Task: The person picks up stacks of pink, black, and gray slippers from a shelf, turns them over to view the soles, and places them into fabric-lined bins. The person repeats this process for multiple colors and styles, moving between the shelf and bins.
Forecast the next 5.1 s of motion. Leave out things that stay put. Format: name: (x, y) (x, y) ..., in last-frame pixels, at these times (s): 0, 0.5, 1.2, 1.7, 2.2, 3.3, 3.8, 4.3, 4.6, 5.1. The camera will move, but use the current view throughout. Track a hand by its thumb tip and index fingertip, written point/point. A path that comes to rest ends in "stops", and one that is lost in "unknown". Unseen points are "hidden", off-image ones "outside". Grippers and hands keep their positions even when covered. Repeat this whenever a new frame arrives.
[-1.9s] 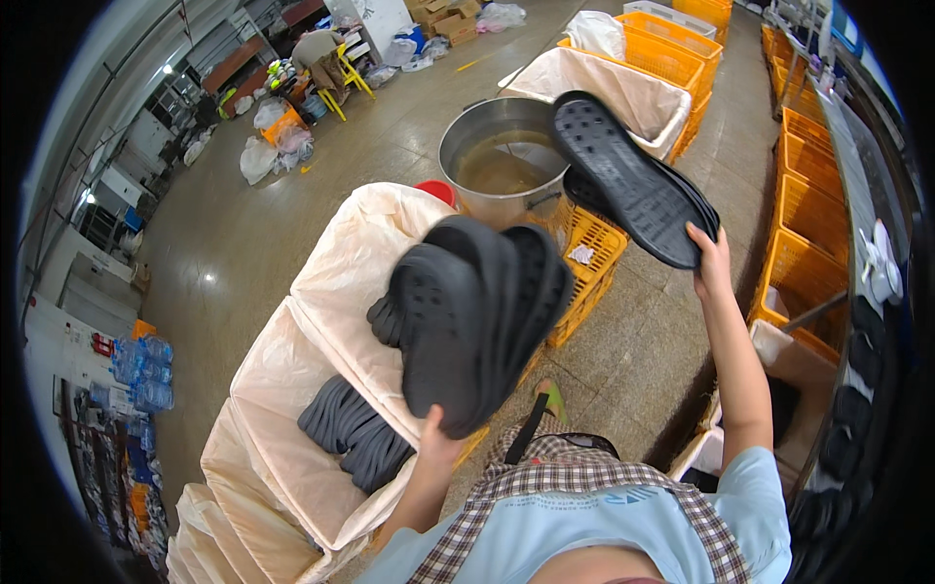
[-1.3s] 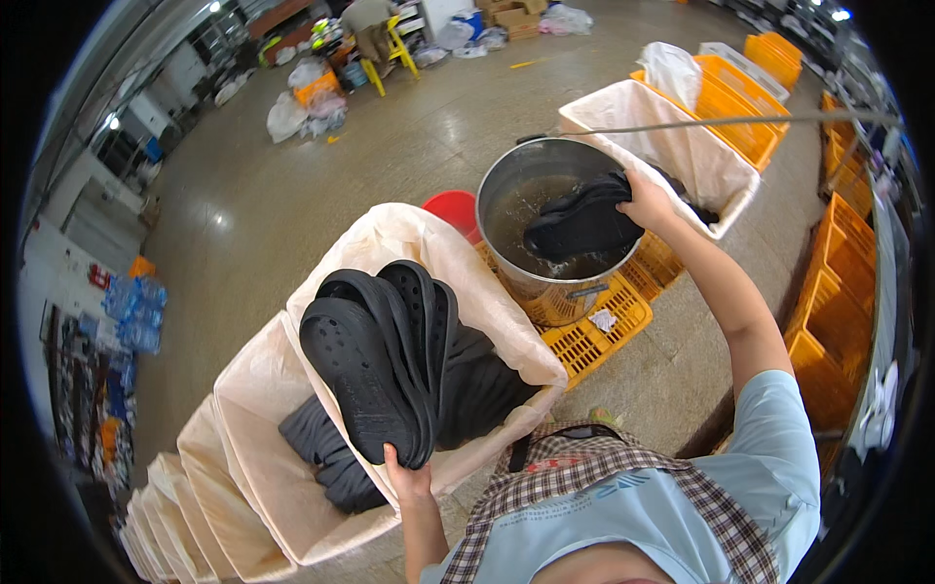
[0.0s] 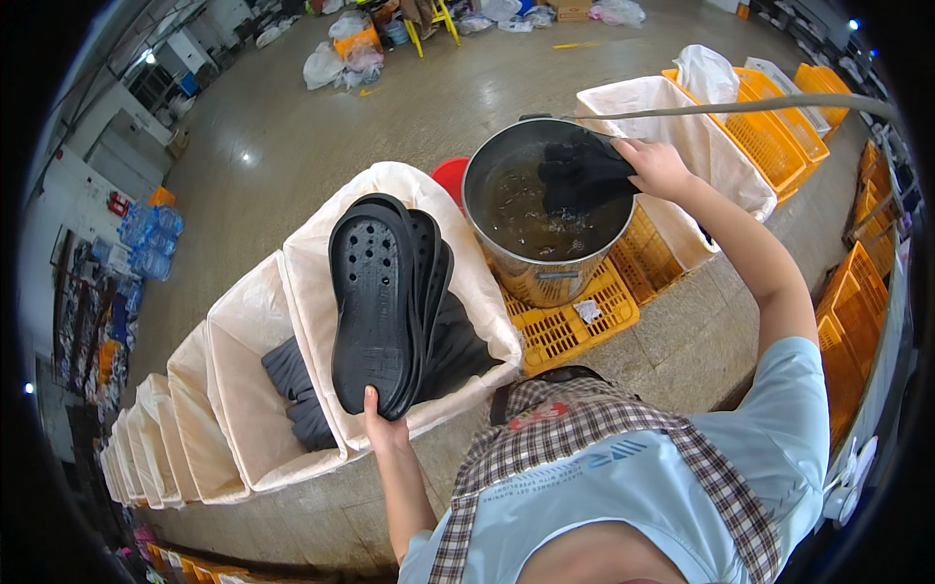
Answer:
stack of black slipper soles: (587, 172) (631, 173) (711, 240) (733, 339) (716, 364) (717, 292) (698, 285) (519, 303) (296, 500) (124, 539)
stack of black slipper soles: (386, 304) (419, 255) (531, 183) (558, 200) (556, 207) (519, 174) (427, 192) (285, 521) outside outside
left hand: (368, 389)/(371, 376) (377, 328)/(369, 311) (495, 174)/(473, 145) (537, 186)/(543, 156) (537, 200)/(547, 175) (474, 179)/(469, 145) (389, 232)/(371, 228) (315, 567)/(316, 560) outside unknown
right hand: (634, 176)/(619, 145) (677, 184)/(665, 151) (745, 285)/(741, 287) (743, 395)/(737, 399) (722, 414)/(715, 416) (743, 349)/(733, 347) (735, 343)/(725, 340) (621, 357)/(602, 355) (420, 558)/(409, 543) (137, 568)/(142, 564)

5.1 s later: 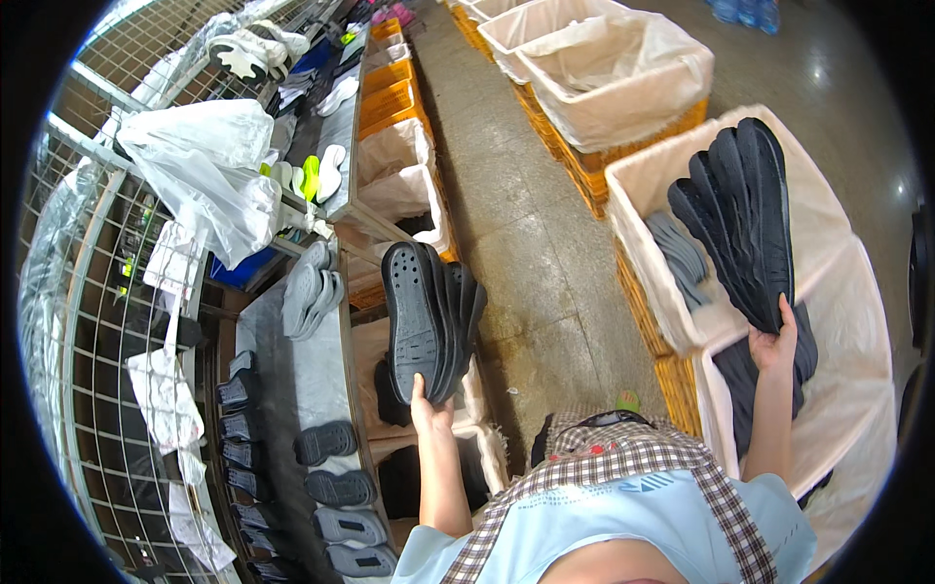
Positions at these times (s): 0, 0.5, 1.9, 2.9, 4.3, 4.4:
stack of black slipper soles: (741, 219) (627, 98) outside outside outside outside
stack of black slipper soles: (430, 318) (433, 203) (407, 57) (395, 18) outside outside
left hand: (413, 373)/(426, 371) (420, 237)/(432, 241) (400, 64)/(406, 68) (389, 23)/(392, 26) outside outside
right hand: (781, 295)/(770, 290) (675, 136)/(668, 139) (505, 3)/(504, 6) outside outside outside

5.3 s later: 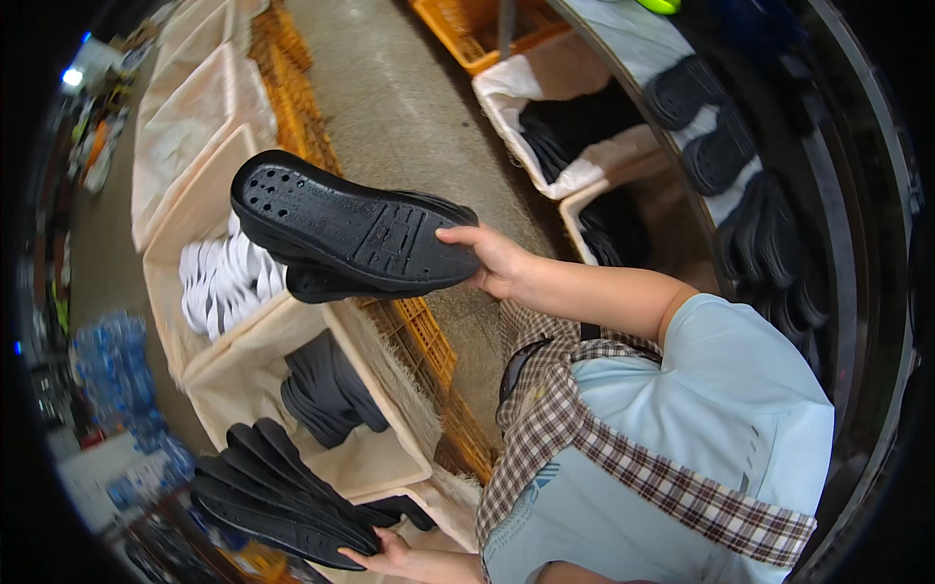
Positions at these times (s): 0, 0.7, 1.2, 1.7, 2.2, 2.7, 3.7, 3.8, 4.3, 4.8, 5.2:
stack of black slipper soles: (355, 231) (619, 211) (676, 252) (658, 238) (648, 244) (633, 228) stops
stack of black slipper soles: (278, 499) (353, 251) (417, 278) (459, 292) (462, 281) (472, 259) (673, 201) (675, 196) (673, 200) (662, 198) (651, 216)
left hand: (337, 546)/(339, 531) (339, 321)/(345, 316) (411, 327)/(411, 336) (463, 337)/(465, 341) (469, 325)/(472, 329) (481, 311)/(491, 310) (532, 349)/(527, 346) (535, 354)/(530, 352) (542, 340)/(538, 341) (532, 340)/(530, 340) (471, 322)/(470, 343)
right hand: (439, 233)/(430, 232) (648, 259)/(663, 273) (696, 248)/(710, 236) (647, 201)/(652, 191) (634, 215)/(641, 200) (591, 266)/(596, 244) (687, 235)/(712, 219) (686, 227)/(710, 211) (676, 211)/(699, 193) (666, 194)/(682, 181) (539, 287)/(533, 277)

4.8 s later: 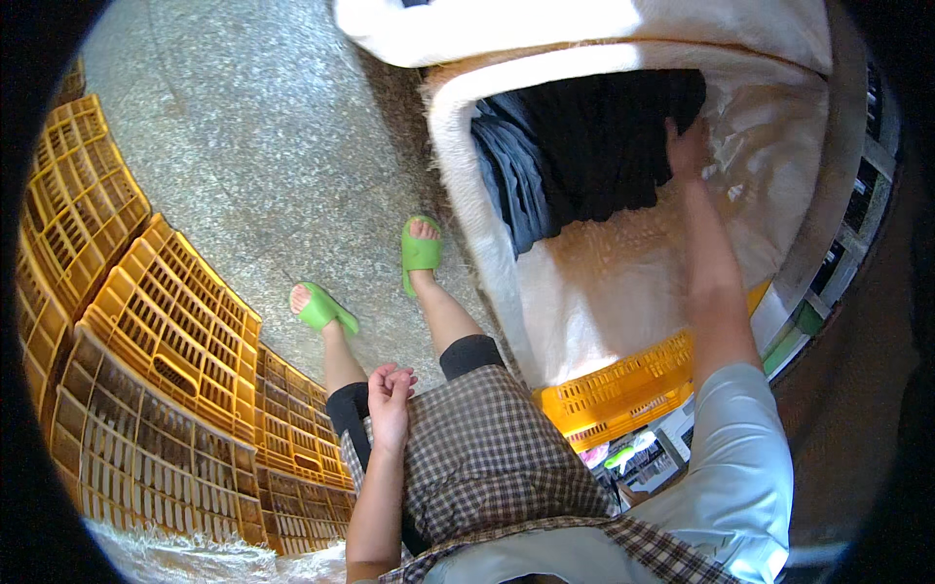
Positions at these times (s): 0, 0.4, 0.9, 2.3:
stack of black slipper soles: (660, 124) (666, 178) (666, 178) hidden
left hand: (401, 374)/(395, 366) (295, 461)/(310, 489) outside unknown
right hand: (666, 119)/(696, 112) (445, 424)/(429, 411) unknown

